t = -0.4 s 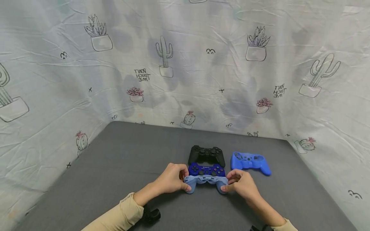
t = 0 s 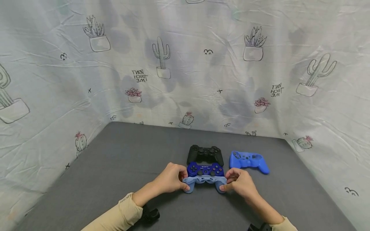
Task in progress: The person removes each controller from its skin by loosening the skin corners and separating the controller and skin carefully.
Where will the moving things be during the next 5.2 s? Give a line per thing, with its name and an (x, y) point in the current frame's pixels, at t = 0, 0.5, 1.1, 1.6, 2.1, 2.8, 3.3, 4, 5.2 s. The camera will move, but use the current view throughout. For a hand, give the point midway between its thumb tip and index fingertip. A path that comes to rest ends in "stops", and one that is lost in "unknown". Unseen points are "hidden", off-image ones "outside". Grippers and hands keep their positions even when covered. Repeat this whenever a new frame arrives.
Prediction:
right hand: (222, 185) (220, 185) (221, 182) (222, 182) (221, 183) (220, 185) (220, 188) (220, 191) (221, 193)

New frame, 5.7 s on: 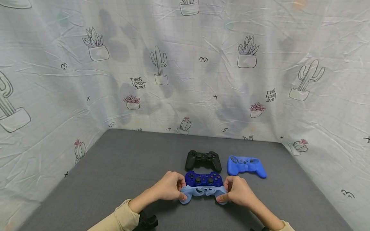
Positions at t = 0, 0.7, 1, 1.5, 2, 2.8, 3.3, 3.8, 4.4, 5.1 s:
pale blue silicone controller skin: (204, 191) (204, 192) (204, 192) (205, 194) (205, 194) (206, 197) (206, 198) (205, 198) (205, 198) (211, 195)
left hand: (183, 197) (181, 198) (184, 199) (187, 202) (187, 203) (187, 203) (188, 204) (189, 203) (188, 202) (196, 200)

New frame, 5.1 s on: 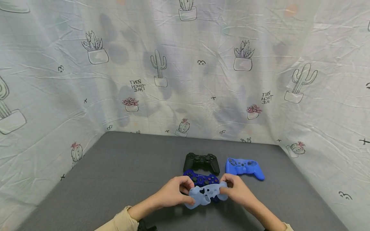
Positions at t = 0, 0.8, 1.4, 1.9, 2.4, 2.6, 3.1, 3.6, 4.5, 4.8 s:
pale blue silicone controller skin: (207, 193) (208, 191) (205, 185) (205, 183) (203, 180) (204, 181) (205, 179) (204, 175) stops
left hand: (192, 198) (195, 192) (190, 179) (189, 176) (184, 169) (185, 170) (188, 172) (187, 171) stops
right hand: (219, 191) (220, 186) (220, 186) (219, 186) (216, 187) (217, 186) (217, 187) (218, 178) (218, 177) (221, 179)

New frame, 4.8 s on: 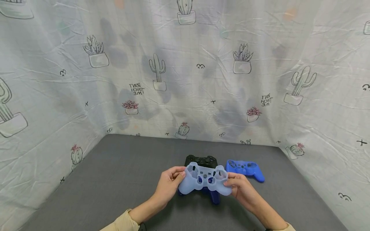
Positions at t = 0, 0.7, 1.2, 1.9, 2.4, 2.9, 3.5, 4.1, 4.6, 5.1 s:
pale blue silicone controller skin: (205, 178) (203, 177) (203, 179) (206, 178) (231, 177) (248, 180) (253, 190) stops
dark blue game controller: (201, 184) (201, 184) (201, 184) (201, 184) (201, 184) (201, 184) (201, 184) (198, 181) (192, 179) (192, 179)
left hand: (185, 172) (183, 172) (183, 171) (187, 173) (210, 172) (227, 178) (236, 190) (234, 195) (234, 194) (232, 192)
right hand: (221, 181) (217, 182) (217, 183) (221, 180) (248, 183) (264, 187) (270, 195) (271, 196) stops

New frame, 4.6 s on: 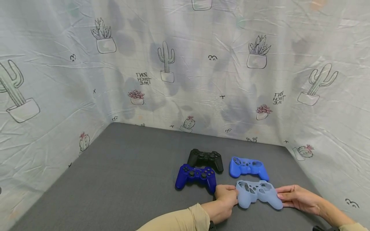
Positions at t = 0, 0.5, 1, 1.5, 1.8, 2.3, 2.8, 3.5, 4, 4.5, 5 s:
left hand: (238, 193) (236, 190) (233, 191) (221, 183) (203, 173) (180, 165) (172, 167) (177, 175) (179, 176) stops
right hand: (277, 196) (278, 196) (280, 186) (280, 176) (267, 170) (230, 174) (220, 173) (214, 178) stops

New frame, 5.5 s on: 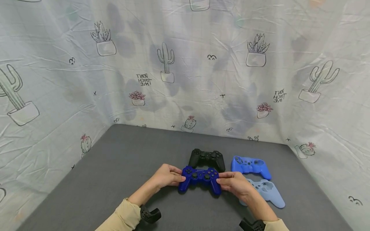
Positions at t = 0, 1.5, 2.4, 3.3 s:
dark blue game controller: (200, 176) (209, 180) (207, 181) (206, 182)
left hand: (183, 178) (190, 181) stops
right hand: (215, 180) (225, 183) (223, 185) (223, 185)

